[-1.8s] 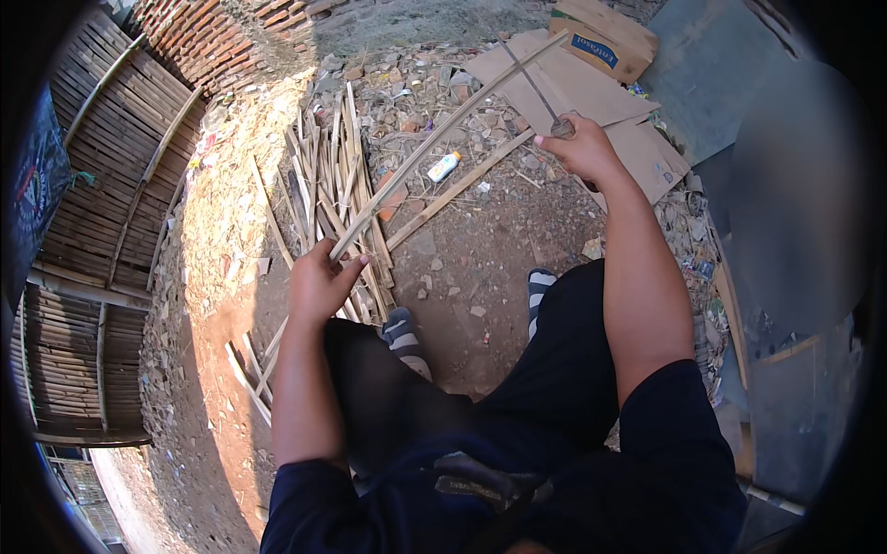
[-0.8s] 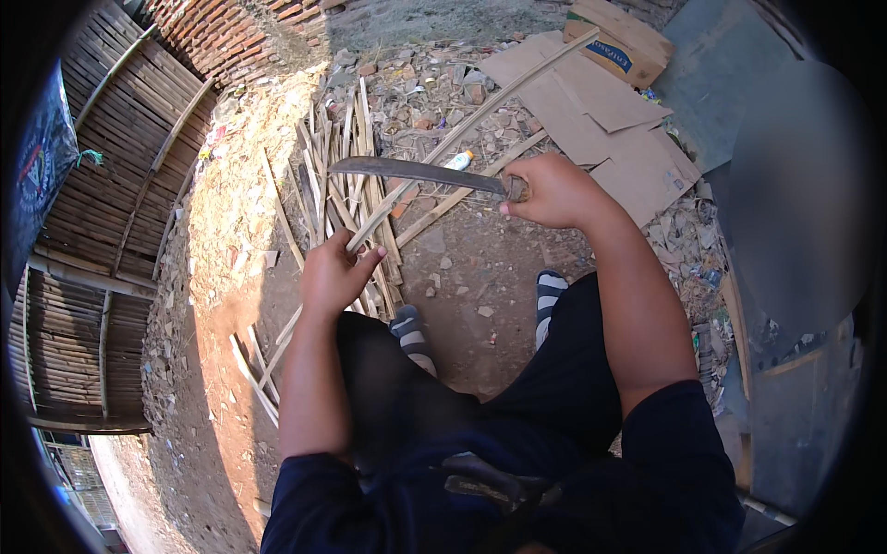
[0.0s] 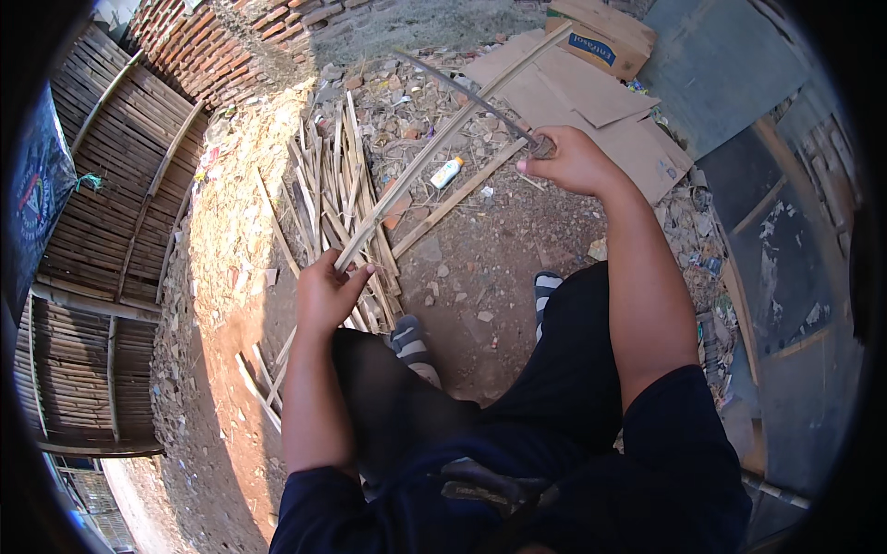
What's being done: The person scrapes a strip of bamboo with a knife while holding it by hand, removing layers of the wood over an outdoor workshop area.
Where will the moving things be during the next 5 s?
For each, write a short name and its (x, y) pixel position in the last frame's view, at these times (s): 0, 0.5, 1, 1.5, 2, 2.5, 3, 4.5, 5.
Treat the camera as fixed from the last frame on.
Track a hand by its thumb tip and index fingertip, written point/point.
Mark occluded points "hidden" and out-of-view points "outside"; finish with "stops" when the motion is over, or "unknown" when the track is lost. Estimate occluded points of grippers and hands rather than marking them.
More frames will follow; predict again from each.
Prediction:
long bamboo strip: (442, 133) (451, 140) (445, 140) (435, 143) (391, 224) (405, 238) (395, 208) (355, 204) (370, 223)
machete with wooden handle: (480, 102) (410, 213) (432, 161) (438, 147) (453, 142) (463, 142) (462, 154) (433, 222) (441, 248)
left hand: (372, 269)/(346, 274) (377, 268)/(351, 271) (373, 263)/(346, 266) (363, 255)/(345, 262) (367, 255)/(352, 251) (320, 278)/(321, 266) (290, 223)/(279, 188) (223, 187)/(261, 192) (226, 230)/(257, 248)
right hand: (523, 170)/(533, 146) (490, 234)/(486, 201) (500, 205)/(505, 181) (499, 203)/(504, 173) (504, 200)/(515, 178) (512, 198)/(518, 174) (506, 201)/(518, 170) (467, 276)/(483, 260) (471, 308)/(484, 288)

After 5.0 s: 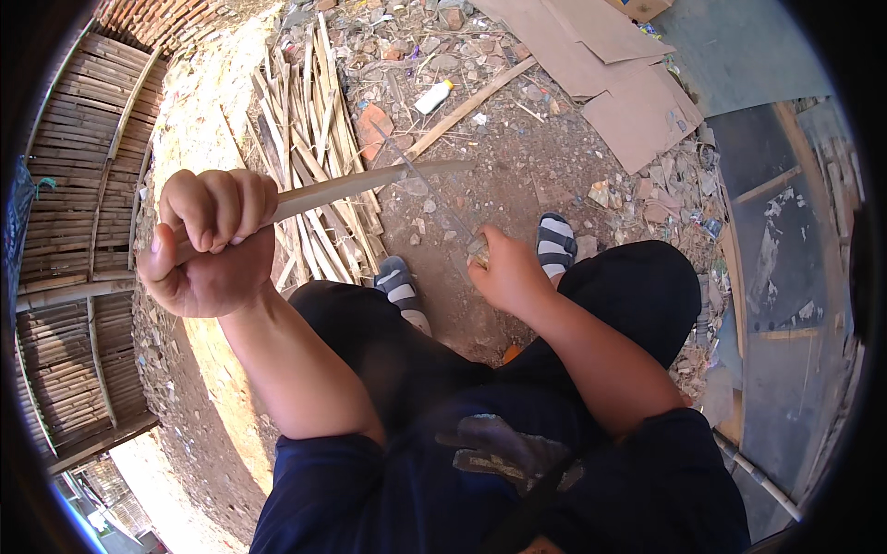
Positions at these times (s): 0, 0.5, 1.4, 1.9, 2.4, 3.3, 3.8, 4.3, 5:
long bamboo strip: (346, 186) (328, 209) (281, 210) (281, 201) (289, 185) (287, 183) (308, 174) (337, 144) (344, 191)
machete with wooden handle: (430, 191) (392, 191) (387, 182) (345, 202) (347, 196) (373, 171) (384, 174) (350, 120) (481, 69)
left hand: (147, 238)/(195, 245) (152, 256)/(195, 256) (131, 275)/(186, 160) (159, 253)/(206, 169) (169, 226)/(201, 158) (194, 187)/(207, 172) (221, 136)/(220, 162) (227, 79)/(230, 110) (196, 169)/(202, 186)
right hand: (467, 262)/(480, 237) (453, 262)/(460, 234) (451, 265)/(457, 237) (457, 290)/(459, 258) (476, 286)/(476, 253) (482, 286)/(489, 247) (501, 296)/(519, 243) (442, 206)/(501, 191) (488, 163)/(519, 144)

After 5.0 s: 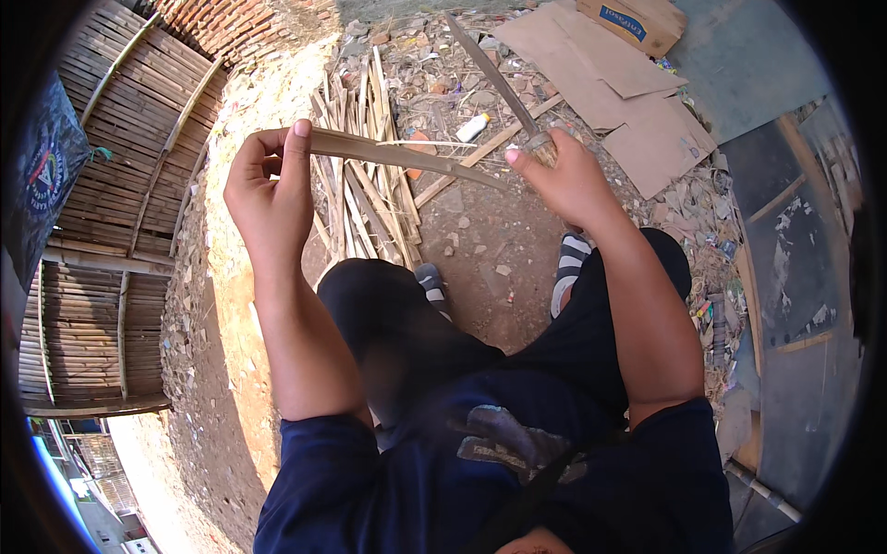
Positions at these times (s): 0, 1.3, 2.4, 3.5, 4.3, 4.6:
long bamboo strip: (402, 158) (391, 202) (491, 147) (465, 134) (435, 141) (432, 140)
machete with wooden handle: (504, 90) (395, 213) (589, 84) (412, 157) (405, 217) (401, 214)
left hand: (303, 121)/(299, 139) (281, 192)/(288, 201) (333, 243)/(345, 232) (472, 261)/(455, 241) (472, 259)/(450, 240) (468, 257)/(447, 238)
right hand: (508, 158)/(535, 151) (411, 254)/(434, 232) (530, 118)/(542, 128) (507, 195)/(508, 163) (504, 200)/(496, 187) (501, 200)/(494, 185)

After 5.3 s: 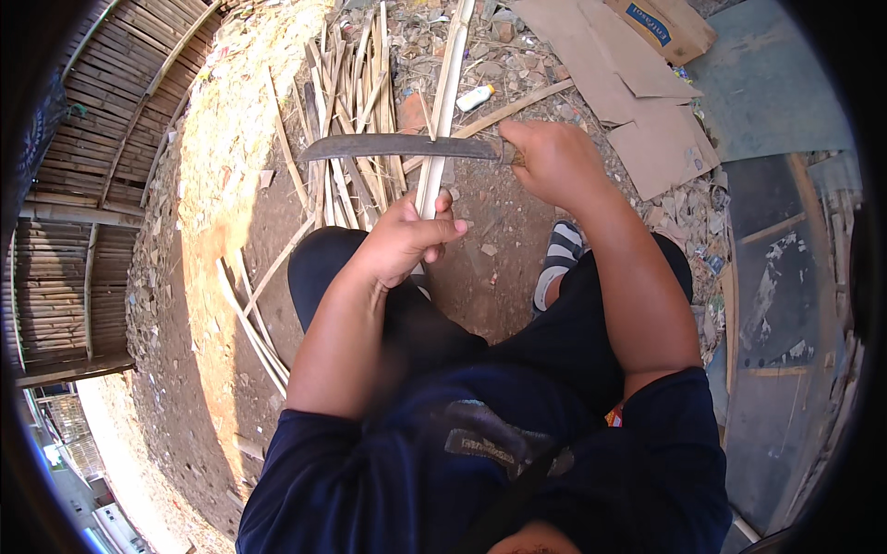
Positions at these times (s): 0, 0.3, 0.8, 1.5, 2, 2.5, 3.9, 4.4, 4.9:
long bamboo strip: (446, 97) (443, 96) (430, 96) (423, 95) (454, 93) (484, 89) (494, 86) (483, 115) (473, 115)
machete with wooden handle: (416, 145) (423, 142) (418, 164) (415, 167) (462, 86) (445, 135) (461, 111) (455, 138) (445, 144)
left hand: (465, 232)/(441, 213) (459, 232)/(434, 212) (453, 241)/(431, 217) (447, 238)/(424, 217) (451, 253)/(430, 231) (459, 268)/(436, 247) (457, 274)/(438, 251) (470, 279)/(445, 243) (476, 264)/(453, 236)
right hand: (521, 166)/(515, 150) (531, 162)/(527, 144) (531, 156)/(525, 139) (530, 154)/(527, 139) (553, 133)/(553, 113) (558, 151)/(553, 125) (567, 150)/(560, 121) (562, 166)/(554, 138) (554, 175)/(543, 148)

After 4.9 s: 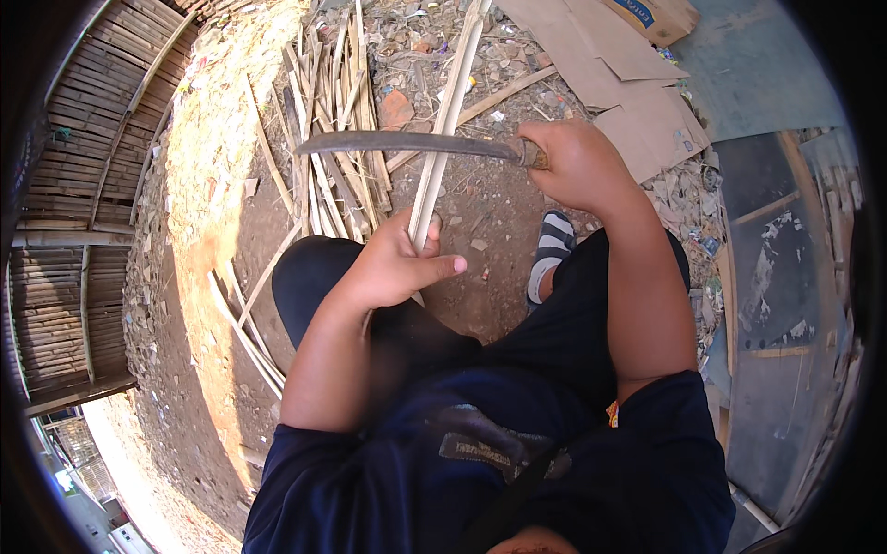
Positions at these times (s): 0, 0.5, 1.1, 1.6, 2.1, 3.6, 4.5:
long bamboo strip: (449, 111) (473, 109) (505, 89) (541, 72) outside (516, 20) (495, 13)
machete with wooden handle: (423, 143) (441, 107) (510, 43) (573, 8) outside (403, 97) (465, 15)
left hand: (462, 265)/(436, 237) (467, 281)/(442, 249) (469, 270)/(437, 252) (466, 260)/(439, 242) (429, 178)/(405, 184) (400, 192)/(372, 180) (411, 210)/(388, 188)
right hand: (538, 167)/(525, 140) (540, 155)/(531, 125) (535, 121)/(546, 109) (516, 103)/(534, 107) (494, 80)/(513, 80) (507, 110)/(516, 89) (531, 88)/(543, 72)

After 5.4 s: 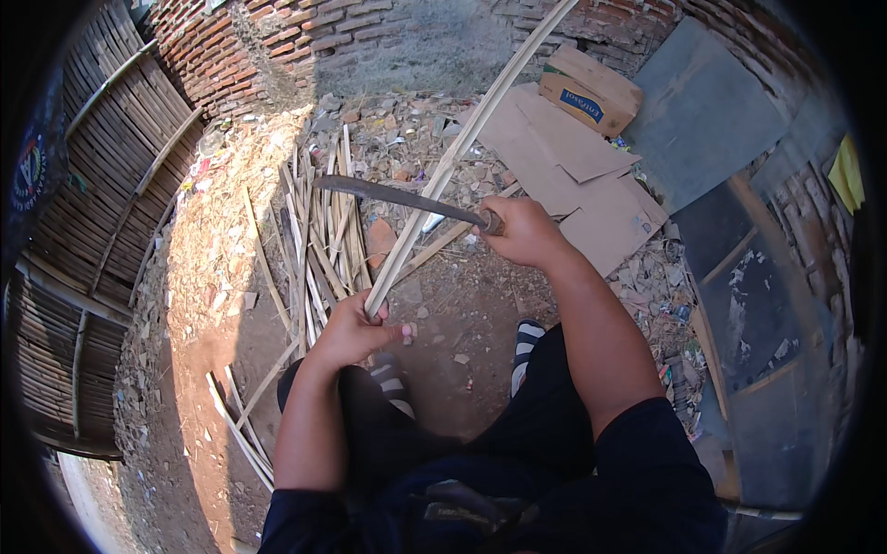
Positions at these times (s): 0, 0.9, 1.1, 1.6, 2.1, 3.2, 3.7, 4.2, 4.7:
long bamboo strip: (450, 162) (448, 154) (470, 159) (484, 166) (474, 158) (475, 165) (464, 177) (455, 168) (431, 172)
machete with wooden handle: (413, 201) (403, 206) (391, 257) (393, 258) (432, 188) (529, 143) (501, 131) (394, 253) (393, 260)
left hand: (410, 335)/(387, 315) (409, 329)/(389, 305) (401, 328)/(380, 309) (405, 331)/(384, 312) (395, 326)/(373, 315) (384, 330)/(362, 313) (376, 338)/(354, 325) (378, 335)/(358, 326) (398, 320)/(380, 302)
right hand: (486, 234)/(491, 216) (478, 242)/(484, 224) (477, 252)/(481, 233) (479, 263)/(480, 241) (498, 235)/(504, 214) (528, 200)/(541, 185) (517, 205)/(530, 186) (474, 264)/(479, 245) (478, 261)/(480, 239)

